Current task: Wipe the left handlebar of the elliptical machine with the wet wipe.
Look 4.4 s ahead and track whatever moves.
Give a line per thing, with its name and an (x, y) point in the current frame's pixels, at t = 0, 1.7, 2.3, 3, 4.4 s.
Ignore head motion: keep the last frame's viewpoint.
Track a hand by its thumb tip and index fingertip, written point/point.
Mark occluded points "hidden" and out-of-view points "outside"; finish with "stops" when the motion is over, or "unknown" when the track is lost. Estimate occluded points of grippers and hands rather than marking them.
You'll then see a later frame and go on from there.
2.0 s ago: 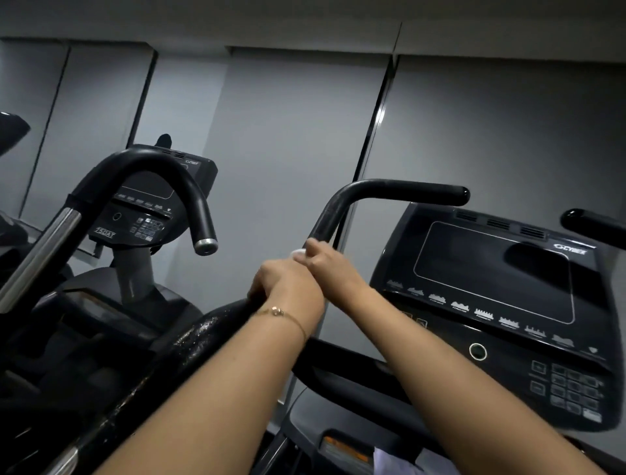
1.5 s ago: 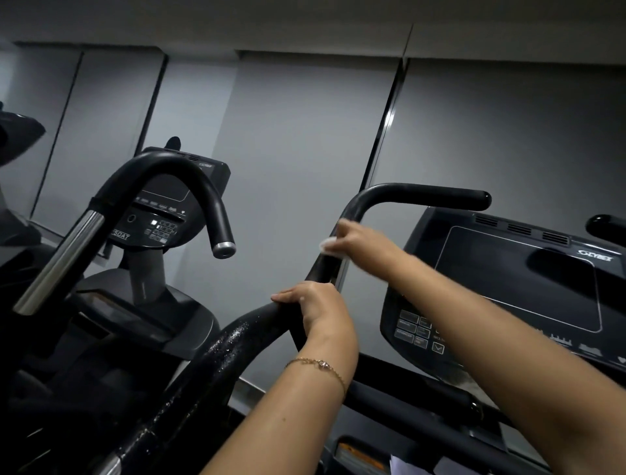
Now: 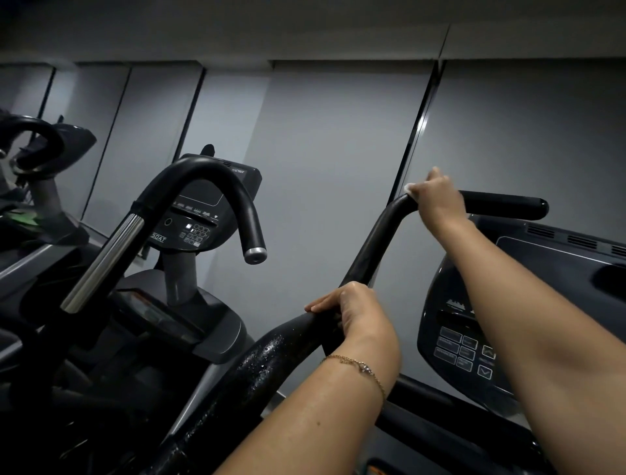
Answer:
white wet wipe: (410, 189) hidden (323, 317) (323, 313) (247, 374)
left hand: (322, 309)/(315, 307) (329, 309)/(319, 298) (309, 358)/(288, 329) (310, 356)/(284, 321) outside/(147, 465)
right hand: (413, 189)/(419, 187) (360, 287)/(348, 281) (328, 311)/(320, 301) (327, 313)/(319, 299) (240, 380)/(254, 358)

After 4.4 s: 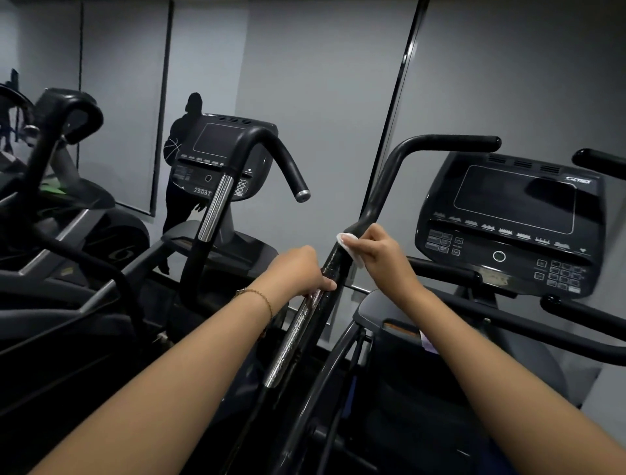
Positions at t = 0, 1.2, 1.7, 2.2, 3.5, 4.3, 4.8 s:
white wet wipe: (347, 243) (347, 246) (322, 252) (331, 255) (367, 219) stops
left hand: (335, 283)/(311, 282) (321, 237)/(310, 244) (324, 249)/(320, 245) (341, 262)/(345, 253) (370, 218)/(360, 220) stops
right hand: (348, 243)/(346, 238) (352, 245)/(351, 235) (362, 255)/(350, 233) (378, 260)/(348, 235) (373, 259)/(353, 233) stops

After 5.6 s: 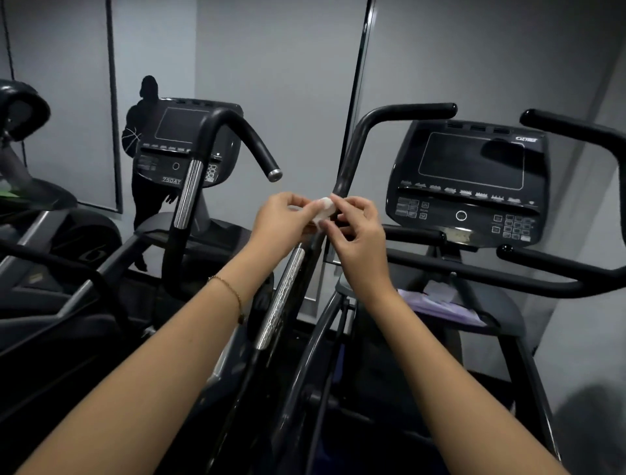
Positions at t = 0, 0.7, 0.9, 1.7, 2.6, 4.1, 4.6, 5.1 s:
white wet wipe: (325, 208) (312, 263) (307, 267) (298, 271) (305, 264) (300, 270) (305, 253) (265, 332)
left hand: (324, 198)/(316, 205) (308, 250)/(309, 258) (303, 255)/(307, 259) (291, 319)/(279, 290) (276, 351)/(268, 318) (270, 363)/(264, 340) stops
right hand: (322, 221)/(329, 194) (314, 268)/(313, 244) (311, 274)/(311, 255) (297, 275)/(296, 270) (304, 264)/(303, 261) (301, 273)/(298, 265) (305, 258)/(302, 252) (271, 337)/(266, 327)

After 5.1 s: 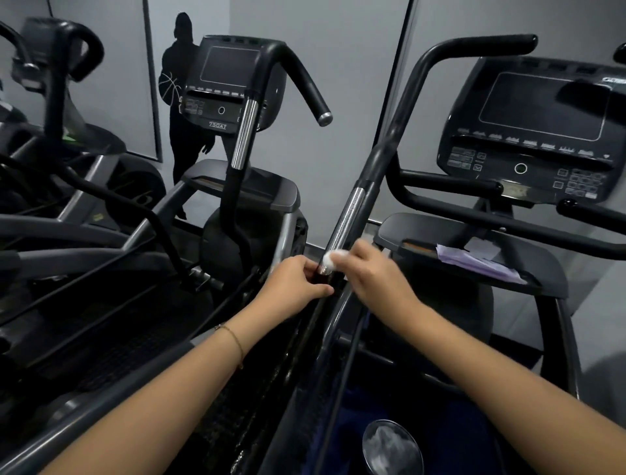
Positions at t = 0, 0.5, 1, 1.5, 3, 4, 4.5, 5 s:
white wet wipe: (332, 260) (342, 226) (347, 199) (318, 212) (349, 222) (334, 261) (314, 296) (311, 298)
left hand: (333, 288)/(321, 271) (333, 287)/(321, 270) (333, 286)/(322, 270) (315, 223)/(316, 218) (355, 219)/(342, 218) (337, 262)/(326, 261) (321, 297)/(319, 309) (318, 307)/(307, 320)
right hand: (338, 263)/(331, 257) (345, 227)/(340, 222) (346, 194)/(353, 196) (321, 216)/(325, 209) (390, 204)/(366, 173) (380, 268)/(375, 229) (364, 281)/(344, 239) (372, 289)/(341, 239)

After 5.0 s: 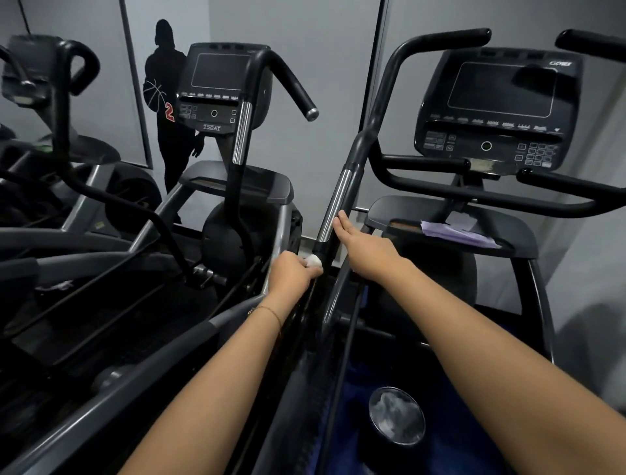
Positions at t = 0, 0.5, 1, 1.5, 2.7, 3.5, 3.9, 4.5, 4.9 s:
white wet wipe: (313, 261) (306, 265) (303, 296) (311, 282) (304, 304) (293, 332) (295, 329) (287, 351) (282, 360)
left hand: (320, 268)/(311, 280) (312, 267)/(312, 270) (304, 286)/(308, 284) (285, 352)/(278, 339) (285, 351)/(279, 336) (285, 352)/(279, 336) (284, 352)/(279, 337) (285, 353)/(281, 341) (276, 382)/(269, 355)
right hand: (362, 249)/(334, 212) (351, 252)/(330, 218) (303, 307)/(297, 284) (310, 280)/(321, 291) (303, 307)/(298, 314) (294, 335)/(290, 331) (295, 331)/(293, 327) (289, 355)/(281, 347) (281, 358)/(274, 354)

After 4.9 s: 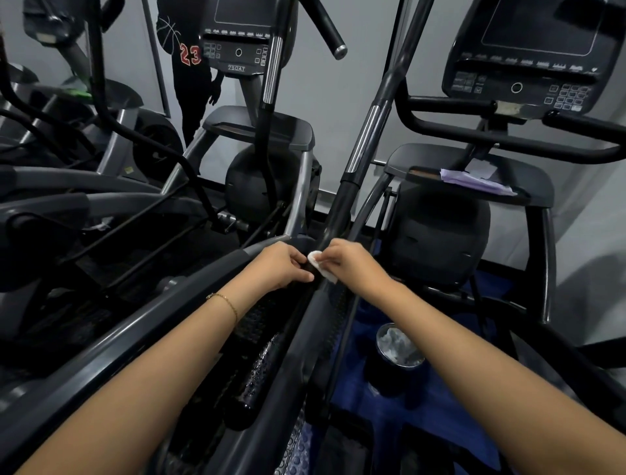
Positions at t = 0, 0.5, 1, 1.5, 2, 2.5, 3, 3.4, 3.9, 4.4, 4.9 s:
white wet wipe: (318, 261) (314, 264) (304, 288) (309, 279) (300, 290) (295, 303) (289, 316) (275, 341) (287, 317) (272, 349) (270, 352)
left hand: (313, 277)/(305, 260) (299, 293)/(295, 277) (300, 291)/(294, 276) (299, 291)/(293, 276) (293, 310)/(293, 289) (262, 373)/(269, 346) (260, 368)/(270, 338) (261, 366)/(272, 335) (259, 366)/(269, 335) (261, 365)/(271, 335) (245, 415)/(271, 340)
right hand: (317, 258)/(310, 257) (311, 259)/(316, 270) (303, 291)/(299, 293) (309, 281)/(305, 279) (300, 291)/(295, 288) (299, 304)/(292, 297) (291, 320)/(290, 316) (279, 345)/(271, 336) (291, 320)/(286, 313) (276, 348)/(267, 341) (276, 356)/(259, 341)

